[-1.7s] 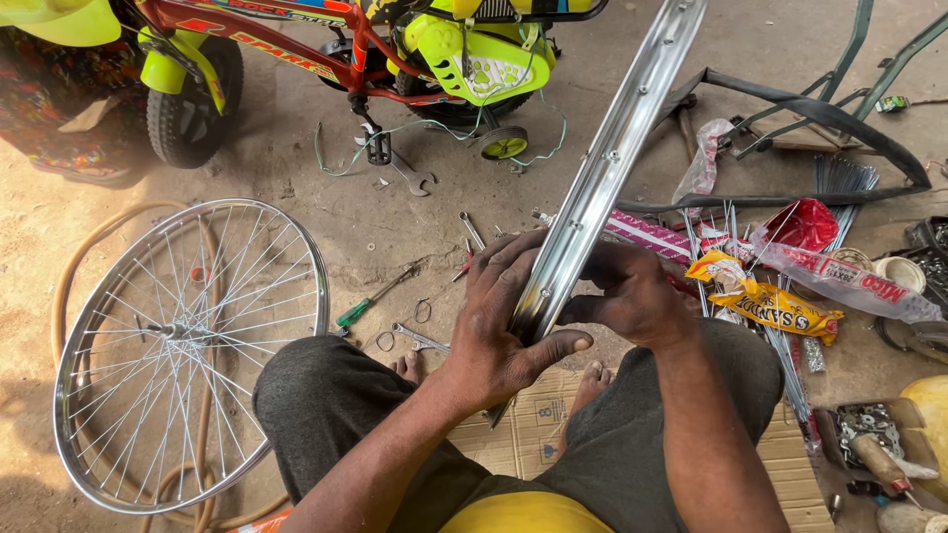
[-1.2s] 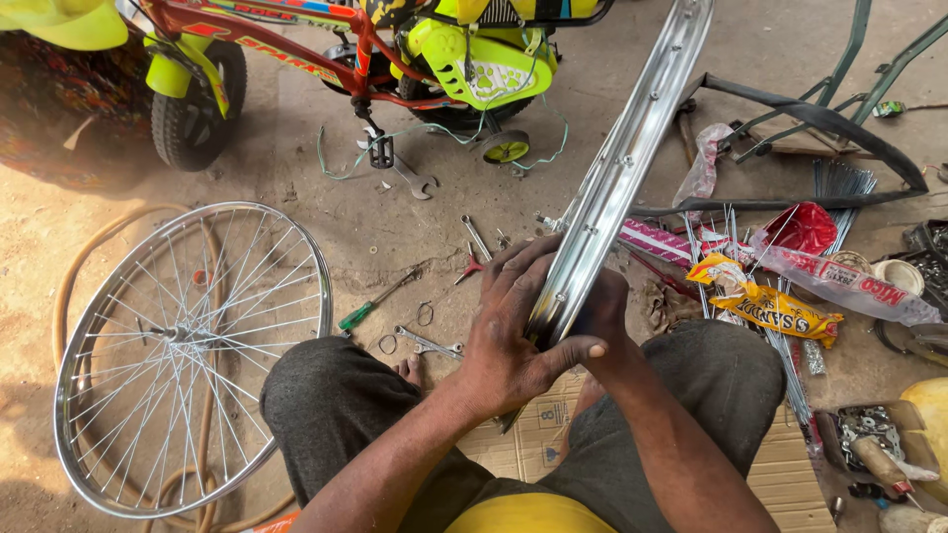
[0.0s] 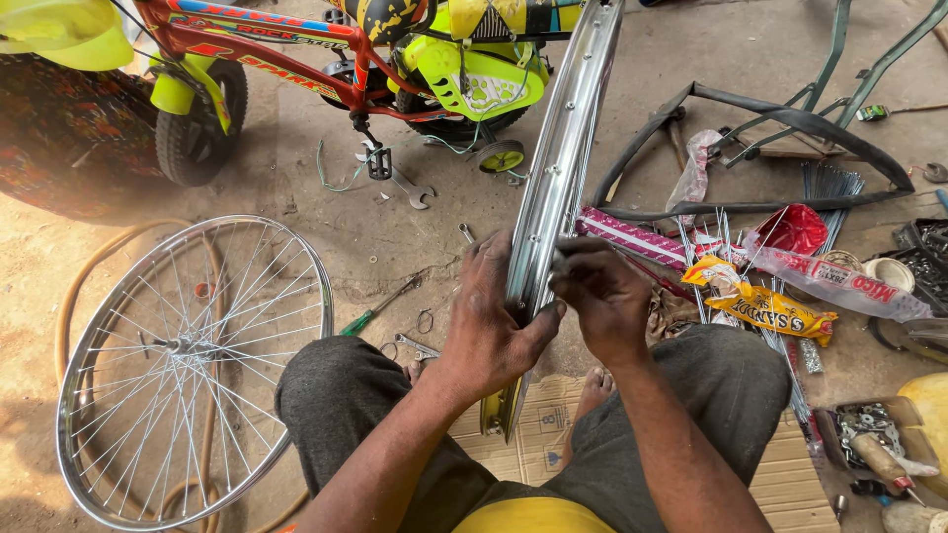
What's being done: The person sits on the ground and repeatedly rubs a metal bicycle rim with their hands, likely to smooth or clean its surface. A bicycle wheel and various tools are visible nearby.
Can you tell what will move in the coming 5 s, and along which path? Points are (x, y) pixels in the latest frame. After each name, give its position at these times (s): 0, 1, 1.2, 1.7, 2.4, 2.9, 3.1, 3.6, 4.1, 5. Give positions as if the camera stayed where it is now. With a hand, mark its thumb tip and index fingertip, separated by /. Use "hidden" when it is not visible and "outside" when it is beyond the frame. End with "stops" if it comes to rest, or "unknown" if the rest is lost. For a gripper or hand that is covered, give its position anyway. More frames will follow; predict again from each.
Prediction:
chrome spoked bicycle wheel rim: (558, 200) (560, 205) (557, 200) (579, 201) (596, 212) (581, 200) (581, 190) (588, 195) (555, 206) (575, 191)
small metal spoke wrench: (558, 264) hidden hidden hidden hidden hidden hidden hidden hidden (566, 286)
left hand: (550, 311)/(512, 223) (571, 320)/(520, 223) (573, 320)/(519, 224) (580, 336)/(538, 233) (576, 336)/(540, 241) (578, 292)/(528, 206) (589, 278)/(543, 193) (578, 310)/(530, 218) (564, 323)/(516, 235) (591, 292)/(541, 207)
right hand: (556, 280)/(563, 263) (553, 320)/(517, 261) (545, 306)/(543, 261) (549, 321)/(530, 287) (557, 286)/(564, 260) (584, 249)/(581, 225) (589, 232)/(581, 200) (593, 264)/(578, 238) (548, 317)/(547, 292) (567, 275)/(554, 229)

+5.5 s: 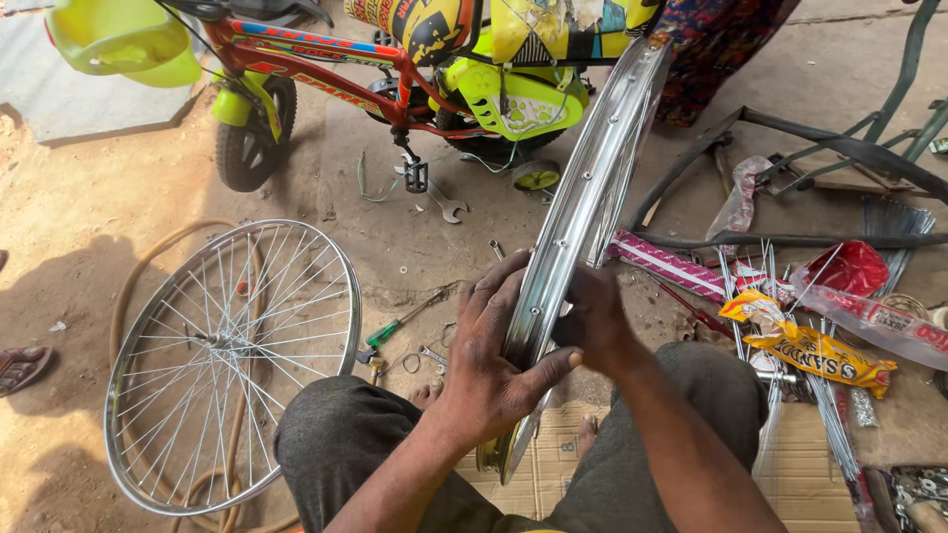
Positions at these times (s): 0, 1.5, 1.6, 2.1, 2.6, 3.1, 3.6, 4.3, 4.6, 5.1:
chrome spoked bicycle wheel rim: (575, 237) (548, 245) (546, 235) (551, 224) (580, 227) (568, 230) (566, 216) (583, 231) stops
left hand: (578, 360)/(531, 264) (556, 360)/(509, 266) (553, 357)/(506, 263) (562, 346)/(508, 261) (578, 357)/(526, 265) (569, 351)/(521, 265) (567, 348)/(521, 256) (583, 354)/(537, 259) (590, 352)/(539, 257) (591, 349)/(543, 254)
right hand: (529, 307)/(532, 281) (501, 329)/(499, 304) (533, 315)/(523, 286) (559, 293)/(540, 273) (536, 288)/(546, 263) (580, 315)/(567, 295) (524, 299)/(524, 268) (542, 289)/(561, 272) (578, 300)/(564, 269) (548, 292)/(548, 260)

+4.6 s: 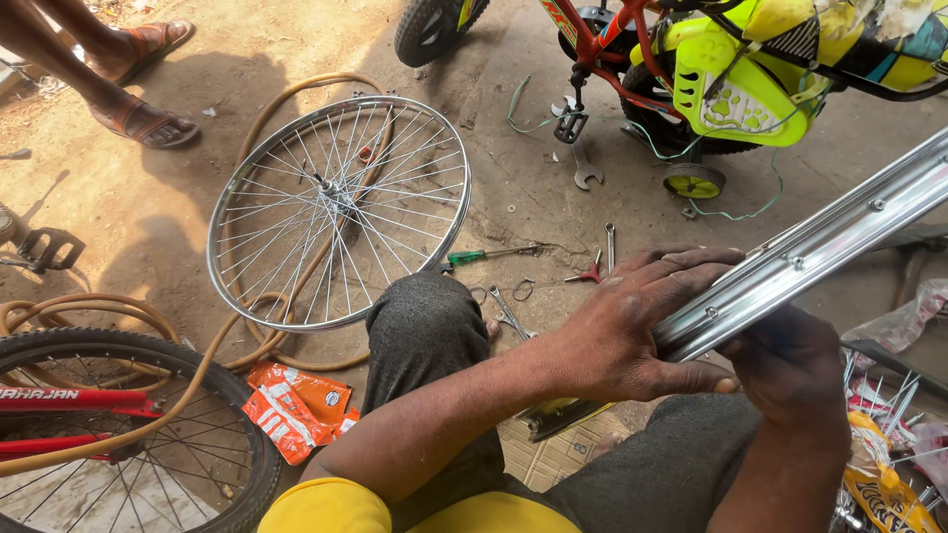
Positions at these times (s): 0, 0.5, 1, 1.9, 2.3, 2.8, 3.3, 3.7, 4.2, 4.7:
chrome spoked bicycle wheel rim: (785, 266) (786, 270) (740, 257) (736, 245) (747, 228) (764, 222) (781, 239) (781, 238) (784, 243) (759, 245)
left hand: (727, 400)/(724, 274) (727, 398)/(730, 274) (697, 375)/(703, 252) (692, 333)/(686, 224) (650, 335)/(661, 256) (714, 343)/(703, 221) (729, 354)/(723, 233) (732, 354)/(725, 232) (725, 359)/(722, 239) (699, 358)/(710, 240)
right hand: (730, 341)/(727, 301) (687, 315)/(703, 283) (675, 327)/(691, 301) (676, 311)/(684, 299) (703, 284)/(719, 277) (730, 299)/(735, 269) (744, 322)/(745, 299) (728, 316)/(745, 263) (743, 326)/(757, 289) (690, 301)/(712, 284)

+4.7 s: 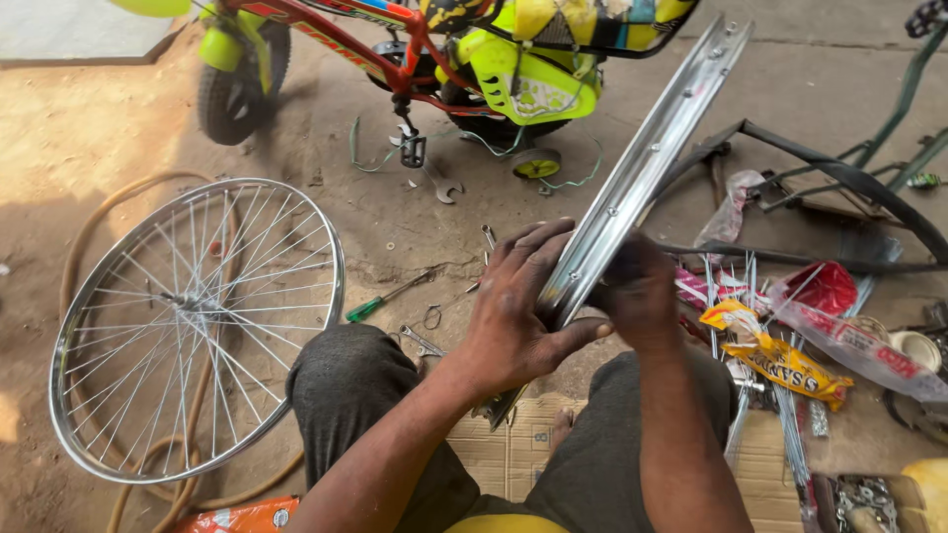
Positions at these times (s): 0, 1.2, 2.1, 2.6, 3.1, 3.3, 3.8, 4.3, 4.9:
chrome spoked bicycle wheel rim: (615, 215) (625, 209) (623, 233) (617, 213) (613, 218) (610, 219) (614, 218) (634, 218) (615, 224)
left hand: (608, 333)/(574, 230) (615, 327)/(574, 224) (607, 338)/(580, 251) (612, 343)/(574, 239) (617, 348)/(579, 244) (612, 346)/(572, 243) (615, 356)/(577, 246) (628, 361)/(592, 245) (544, 260)/(563, 232)
right hand: (583, 278)/(594, 256) (588, 301)/(597, 276) (535, 291)/(549, 261) (581, 309)/(582, 288) (593, 307)/(574, 263) (584, 324)/(596, 290) (541, 305)/(555, 280) (581, 282)/(603, 256) (607, 278)/(615, 254)

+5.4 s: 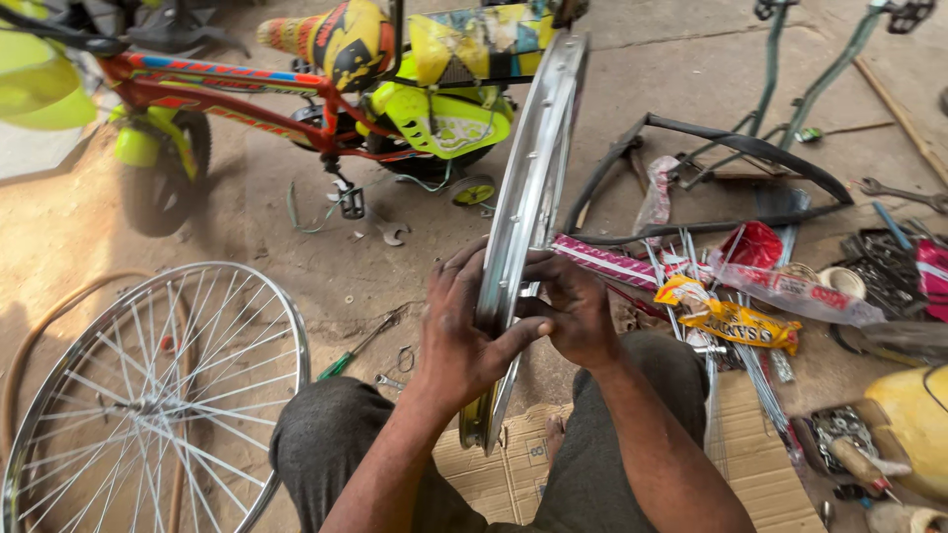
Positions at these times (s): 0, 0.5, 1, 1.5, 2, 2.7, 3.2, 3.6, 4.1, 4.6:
chrome spoked bicycle wheel rim: (521, 237) (537, 222) (525, 220) (536, 223) (524, 229) (515, 227) (522, 230) (524, 226) stops
small metal spoke wrench: hidden hidden (529, 283) hidden hidden (526, 255) hidden hidden hidden hidden
left hand: (550, 330)/(496, 247) (541, 329)/(494, 247) (545, 331)/(493, 247) (559, 338)/(506, 254) (542, 326)/(486, 245) (537, 318)/(484, 249) (537, 322)/(491, 232) (539, 319)/(483, 230) (543, 332)/(479, 237) (545, 334)/(482, 241)
right hand: (526, 312)/(523, 278) (518, 301)/(515, 253) (492, 284)/(507, 255) (534, 302)/(513, 274) (511, 344)/(499, 302) (525, 275)/(535, 259) (511, 289)/(509, 266) (500, 283)/(506, 253) (505, 295)/(511, 258) (504, 299)/(510, 259)

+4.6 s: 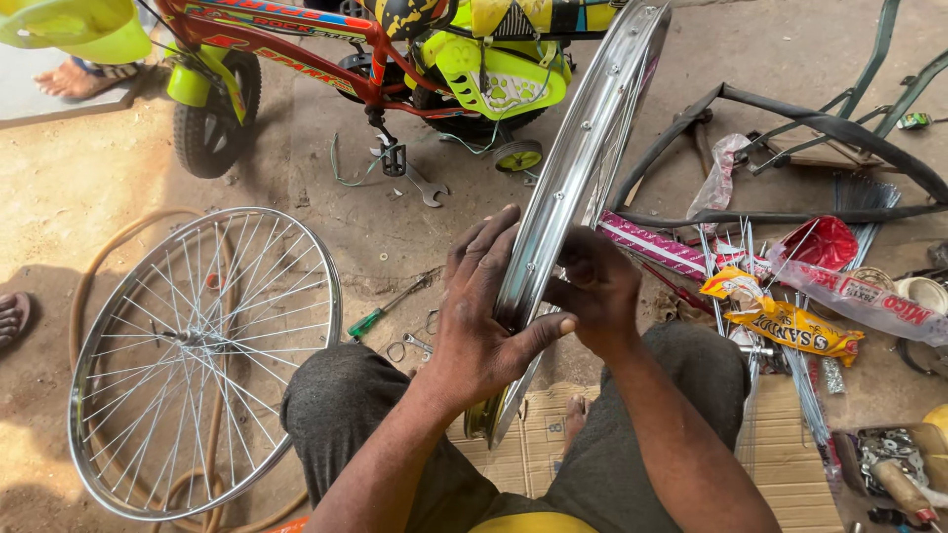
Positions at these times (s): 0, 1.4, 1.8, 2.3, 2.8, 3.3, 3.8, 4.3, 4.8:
small metal spoke wrench: hidden hidden hidden (596, 251) (545, 302) hidden hidden hidden hidden
left hand: (577, 333)/(520, 225) (571, 332)/(526, 227) (568, 329)/(522, 225) (547, 328)/(521, 253) (561, 324)/(519, 234) (561, 334)/(513, 233) (565, 313)/(506, 218) (582, 327)/(524, 223) (589, 327)/(528, 221)
right hand: (538, 287)/(549, 245) (545, 304)/(559, 279) (517, 279)/(520, 261) (589, 273)/(603, 267) (547, 280)/(533, 265) (550, 308)/(531, 271) (540, 290)/(542, 268) (549, 281)/(536, 260) (528, 271)/(545, 248)

